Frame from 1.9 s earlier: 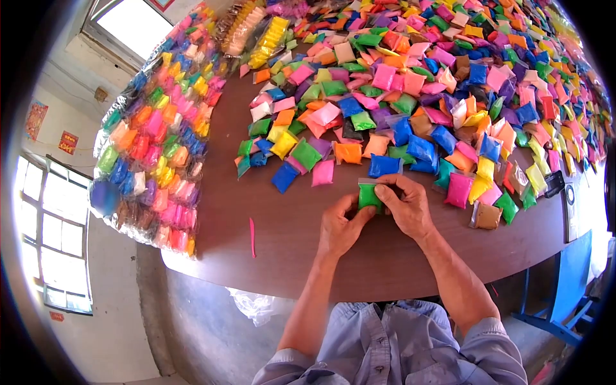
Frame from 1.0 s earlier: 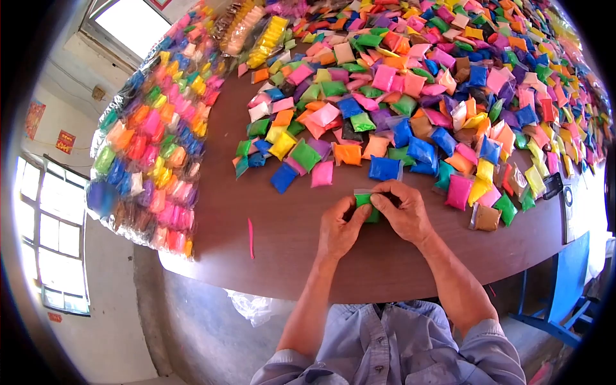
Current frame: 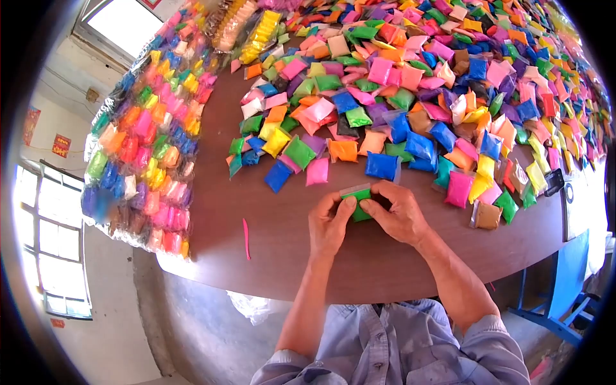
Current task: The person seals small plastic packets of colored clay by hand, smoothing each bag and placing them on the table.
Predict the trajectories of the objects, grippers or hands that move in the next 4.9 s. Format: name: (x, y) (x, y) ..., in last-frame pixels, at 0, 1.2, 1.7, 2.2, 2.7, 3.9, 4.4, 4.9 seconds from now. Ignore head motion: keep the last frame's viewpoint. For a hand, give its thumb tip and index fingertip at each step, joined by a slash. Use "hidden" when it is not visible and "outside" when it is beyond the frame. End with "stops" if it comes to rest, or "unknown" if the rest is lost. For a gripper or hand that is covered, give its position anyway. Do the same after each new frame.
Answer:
green clay packet: (358, 204) (358, 203) (375, 191) (377, 184) (376, 183) (374, 192) stops
left hand: (352, 198)/(352, 195) (355, 202)/(356, 197) (370, 193)/(370, 190) (372, 187)/(370, 188) (375, 193)/(376, 184) (369, 185)/(371, 182) (367, 182)/(367, 183) (373, 189)/(374, 184)
right hand: (366, 204)/(370, 195) (368, 200)/(366, 193) (381, 188)/(377, 185) (385, 177)/(382, 181) (384, 177)/(383, 184) (380, 183)/(377, 184) stops

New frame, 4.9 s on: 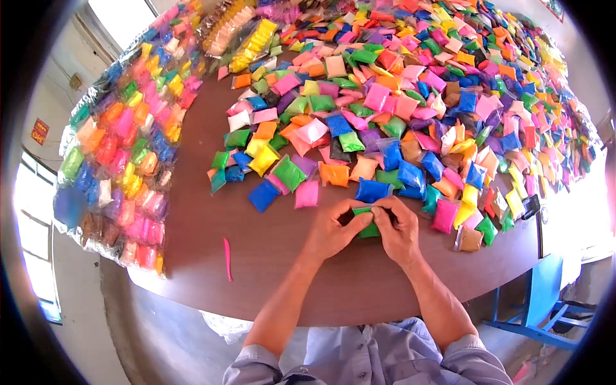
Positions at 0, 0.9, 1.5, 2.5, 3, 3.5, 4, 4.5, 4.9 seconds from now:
green clay packet: (367, 221) (361, 233) (362, 227) (358, 217) (358, 221) (360, 229) (362, 235) stops
left hand: (367, 215)/(367, 211) (359, 232)/(359, 224) (363, 238)/(363, 220) (363, 235)/(359, 219) (360, 234)/(357, 221) (355, 234)/(356, 225) stops
right hand: (375, 210)/(375, 209) (368, 229)/(366, 222) (370, 226)/(366, 217) (369, 230)/(366, 212) (370, 231)/(369, 217) (370, 231)/(370, 221) stops

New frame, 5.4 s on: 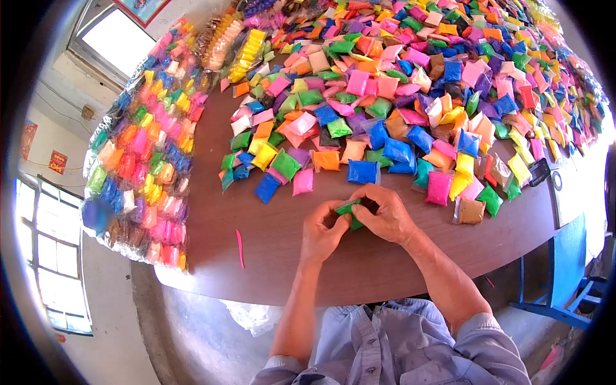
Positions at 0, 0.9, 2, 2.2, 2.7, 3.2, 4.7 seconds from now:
green clay packet: (351, 215) (349, 210) (347, 208) (348, 210) (353, 215) (352, 217) (349, 230)
left hand: (348, 215)/(348, 207) (348, 216)/(346, 204) (345, 211)/(344, 200) (343, 211)/(344, 203) (341, 211)/(343, 206) (336, 209)/(339, 206) (246, 246)/(243, 246)
right hand: (358, 211)/(355, 202) (358, 212)/(356, 198) (356, 210)/(357, 198) (357, 208)/(357, 199) (357, 206)/(355, 200) (356, 206)/(356, 202) (368, 246)/(358, 235)

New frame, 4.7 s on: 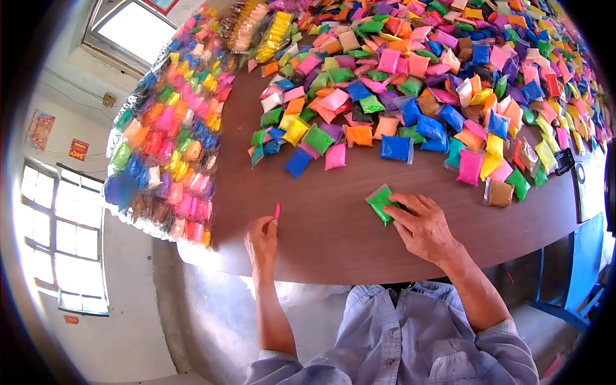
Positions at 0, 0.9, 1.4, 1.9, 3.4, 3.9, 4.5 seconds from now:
pink plastic clay knife: (275, 218) (358, 208) (376, 199) (372, 207) (366, 199) (383, 201) (365, 208)
left hand: (274, 221)/(271, 221) (355, 211)/(356, 207) (372, 200)/(372, 197) (364, 208)/(363, 206) (360, 203)/(361, 200) (375, 201)/(375, 199) (357, 210)/(356, 207)

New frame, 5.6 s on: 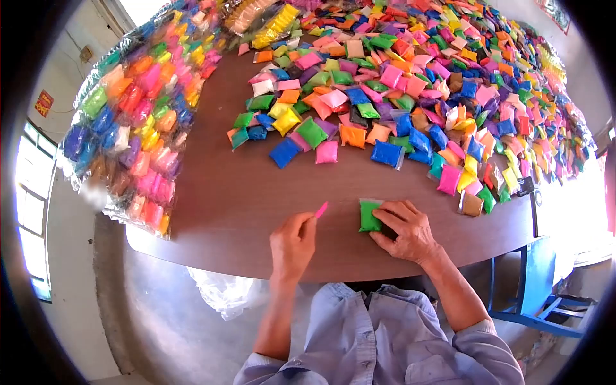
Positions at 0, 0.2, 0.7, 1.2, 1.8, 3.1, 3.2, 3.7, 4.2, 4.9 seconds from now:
green clay packet: (371, 216) (371, 221) (368, 221) (355, 217) (301, 196) (296, 191) stops
pink plastic clay knife: (317, 216) (304, 219) (301, 216) (294, 216) (249, 202) (254, 204) (257, 206) (258, 215) stops
green clay packet: (312, 133) (312, 133) (312, 133) (312, 133) (312, 133) (387, 194) (391, 199) (387, 206) (380, 208) (376, 217)
left hand: (314, 220)/(311, 217) (299, 222)/(298, 219) (296, 218)/(295, 217) (294, 216)/(292, 216) (245, 202)/(244, 202) (251, 204)/(249, 202) (256, 206)/(254, 204) (353, 211)/(347, 204) (377, 203)/(375, 198) (371, 201)/(371, 203)
right hand: (378, 234)/(379, 214) (375, 243)/(378, 216) (374, 239)/(376, 217) (363, 234)/(362, 215) (306, 210)/(302, 192) (390, 188)/(383, 185) (396, 191)/(389, 190) (394, 202)/(388, 199) stops

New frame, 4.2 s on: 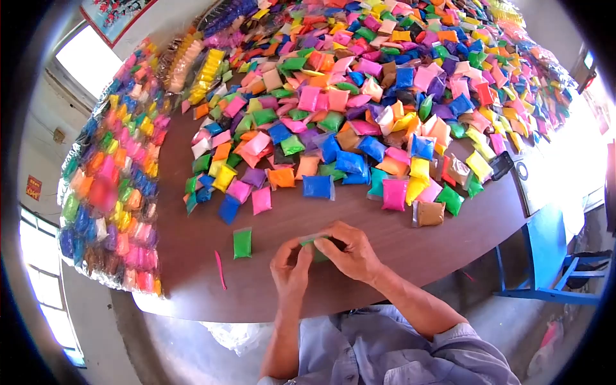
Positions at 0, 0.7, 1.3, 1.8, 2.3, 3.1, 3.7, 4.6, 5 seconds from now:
green clay packet: (316, 247) (314, 257) (312, 251) (316, 246) (317, 242) (317, 252) (317, 254) (331, 233) (328, 234)
left hand: (305, 247)/(305, 241) (301, 245)/(305, 245) (308, 246)/(310, 247) (313, 248)/(311, 248) (315, 251)/(311, 246) (309, 249)/(311, 244) (305, 245)/(307, 242) (323, 223)/(322, 222) (319, 225)/(320, 224)
right hand: (319, 244)/(318, 239) (316, 245)/(316, 241) (322, 240)/(321, 235) (320, 240)/(319, 234) (321, 238)/(320, 233) (319, 244)/(319, 240) (319, 246)/(318, 241) (338, 221)/(337, 220) (331, 223)/(333, 222)

